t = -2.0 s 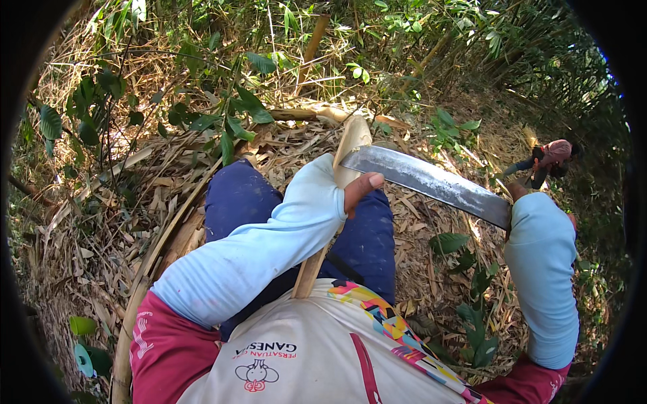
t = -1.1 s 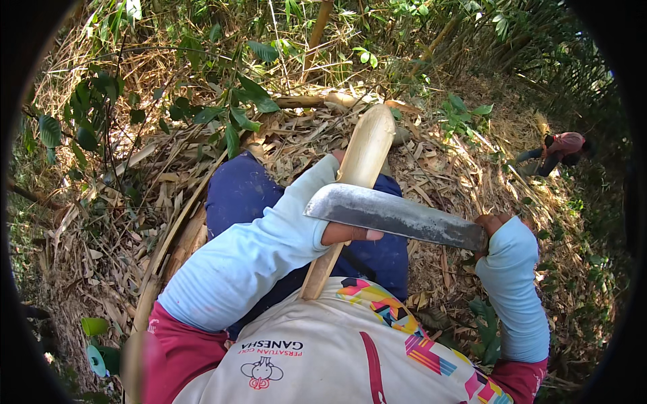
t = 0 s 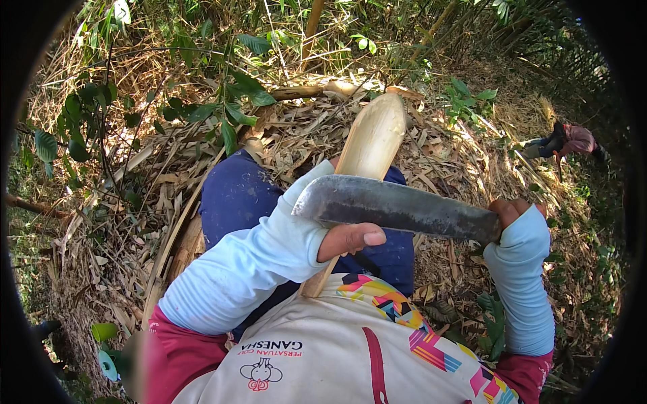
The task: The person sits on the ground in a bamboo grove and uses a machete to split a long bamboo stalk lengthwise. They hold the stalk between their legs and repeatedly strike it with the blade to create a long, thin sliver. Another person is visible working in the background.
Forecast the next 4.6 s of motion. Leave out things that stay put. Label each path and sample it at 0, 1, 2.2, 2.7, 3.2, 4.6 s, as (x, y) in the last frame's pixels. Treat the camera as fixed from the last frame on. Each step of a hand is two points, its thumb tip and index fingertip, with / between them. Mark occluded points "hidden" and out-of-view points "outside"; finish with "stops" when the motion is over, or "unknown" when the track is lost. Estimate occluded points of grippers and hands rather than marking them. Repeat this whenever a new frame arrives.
machete with wooden handle: (425, 212) (425, 218) (435, 182) (427, 219) (441, 215) (403, 221)
carved bamboo paddle piece: (354, 180) (361, 182) (356, 196) (347, 187) (350, 187) (345, 187)
left hand: (382, 241)/(374, 198) (389, 252)/(382, 196) (402, 215)/(382, 188) (384, 242)/(365, 185) (394, 234)/(371, 188) (371, 259)/(358, 176)
right hand: (498, 231)/(496, 210) (497, 232)/(496, 213) (502, 225)/(503, 199) (493, 237)/(493, 216) (507, 242)/(506, 217) (472, 241)/(470, 215)

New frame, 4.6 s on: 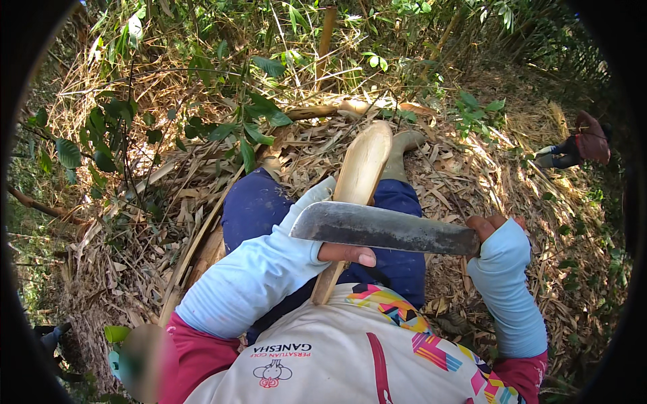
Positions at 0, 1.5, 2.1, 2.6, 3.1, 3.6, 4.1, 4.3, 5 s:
machete with wooden handle: (409, 232) (405, 202) (456, 158) (429, 185) (401, 227) (403, 237) (410, 231) (411, 229) (414, 213)
carved bamboo paddle piece: (352, 200) (339, 211) (345, 201) (342, 202) (350, 197) (355, 202) (360, 199) (362, 197) (357, 219)
left hand: (374, 263)/(365, 191) (367, 216)/(363, 213) (370, 211)/(361, 190) (359, 231)/(352, 175) (379, 255)/(364, 193) (385, 266)/(359, 168) (392, 259)/(369, 168) (393, 253)/(374, 179) (402, 234)/(392, 210)
right hand: (476, 249)/(472, 224) (472, 226)/(473, 197) (448, 217)/(456, 203) (439, 238)/(450, 228) (459, 249)/(460, 225) (465, 252)/(463, 227) (472, 245)/(471, 222) (475, 244)/(474, 222) (482, 241)/(480, 216)

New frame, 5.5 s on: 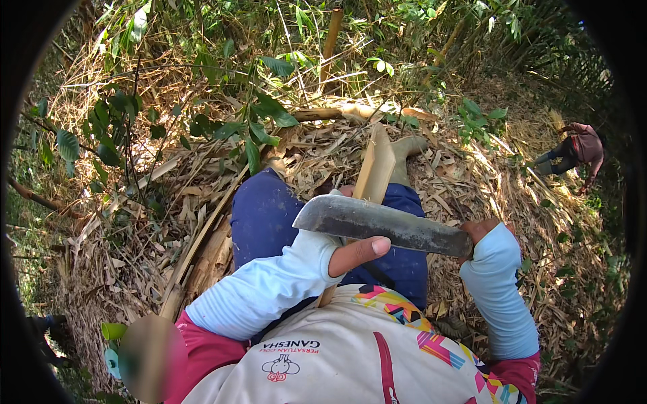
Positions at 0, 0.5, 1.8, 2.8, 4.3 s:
machete with wooden handle: (409, 230) (403, 238) (397, 208) (402, 222) (384, 237)
carved bamboo paddle piece: (364, 200) (374, 207) (353, 212) (363, 196) (358, 209)
left hand: (392, 247)/(377, 207) (395, 261)/(379, 202) (381, 212)/(375, 216) (386, 242)/(383, 209) (380, 253)/(361, 190)
right hand: (464, 254)/(465, 229) (458, 257)/(458, 231) (456, 241)/(456, 214) (467, 247)/(462, 220) (439, 263)/(437, 238)

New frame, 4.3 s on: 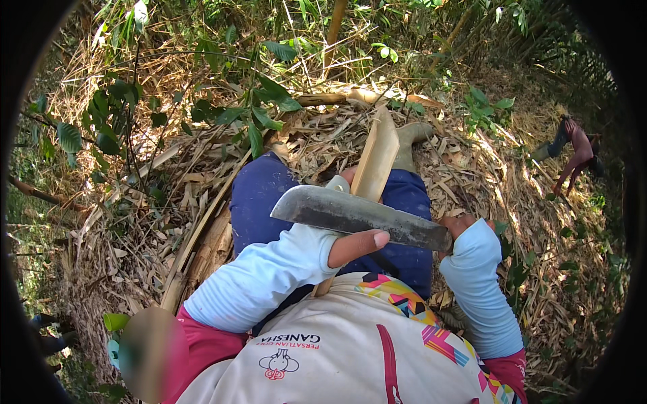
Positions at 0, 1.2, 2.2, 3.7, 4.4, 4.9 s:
machete with wooden handle: (389, 222) (407, 196) (468, 159) (420, 184) (417, 187) (410, 185)
carved bamboo paddle piece: (364, 192) (370, 201) (364, 202) (291, 204) (281, 202) (290, 186)
left hand: (386, 238)/(366, 173) (407, 204)/(396, 201) (359, 183)/(369, 187) (300, 141)/(292, 126) (206, 123)/(272, 118) (202, 119)/(251, 105)
right hand: (445, 251)/(443, 225) (460, 234)/(462, 207) (440, 223)/(452, 213) (404, 248)/(415, 238) (400, 249)/(412, 239) (398, 250)/(409, 240)

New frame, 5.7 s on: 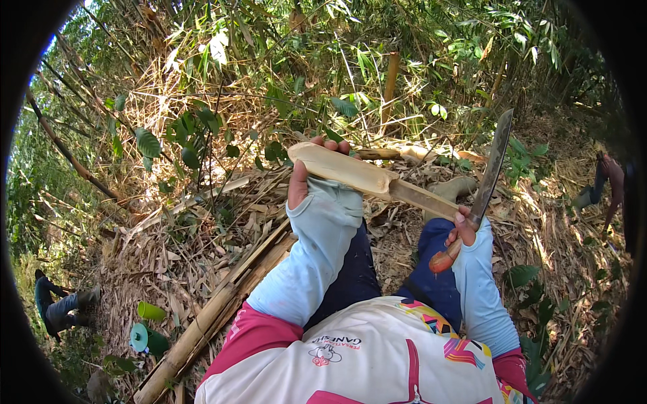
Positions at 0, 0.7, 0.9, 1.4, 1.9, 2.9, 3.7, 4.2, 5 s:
machete with wooden handle: (489, 182) (550, 161) (530, 119) (488, 108) (496, 108) (460, 198) (443, 249) (438, 249) (437, 249)
carved bamboo paddle piece: (376, 182) (435, 178) (471, 196) (449, 199) (457, 197) (419, 174) (402, 173) (398, 181) (383, 200)
left hand: (297, 161)/(316, 139) (353, 155)/(336, 135) (424, 189)/(416, 158) (453, 193)/(437, 205) (457, 196)/(457, 160) (446, 146)/(436, 148) (393, 117)/(408, 115) (396, 117)/(403, 127) (390, 127)/(393, 146)
right hand: (457, 214)/(459, 208) (502, 187)/(512, 179) (498, 174)/(509, 160) (469, 174)/(480, 160) (473, 169)/(484, 155) (458, 262)/(444, 225) (432, 289)/(447, 263) (431, 282)/(442, 258) (432, 281)/(442, 257)

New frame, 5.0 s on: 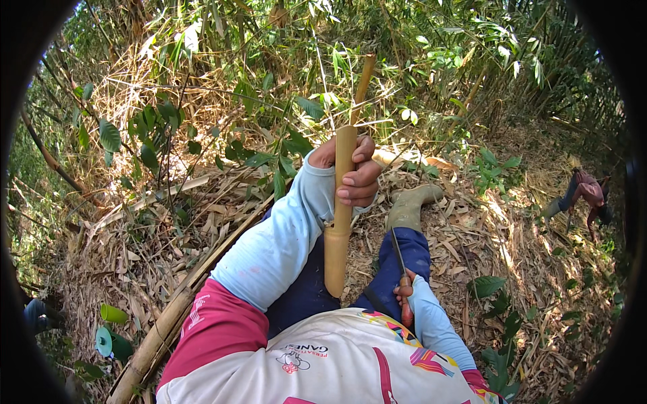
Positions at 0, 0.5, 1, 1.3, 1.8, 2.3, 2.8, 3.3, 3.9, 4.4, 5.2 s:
machete with wooden handle: (400, 259) (400, 259) (398, 260) (402, 265) (403, 267) (402, 265) (400, 262) (399, 260) (399, 255) (430, 231) (428, 207)
carved bamboo paddle piece: (341, 217) (337, 216) (344, 223) (343, 224) (343, 228) (344, 231) (360, 219) (383, 179) (377, 214) (364, 206) (348, 184)
left hand: (354, 136)/(355, 158) (321, 118)/(361, 157) (313, 133)/(383, 171) (326, 132)/(376, 183) (335, 134)/(371, 192) (340, 136)/(373, 198) (366, 162)/(387, 181) (394, 190)/(385, 178) (393, 169)/(390, 166) (370, 152)/(379, 151) (353, 133)/(361, 132)

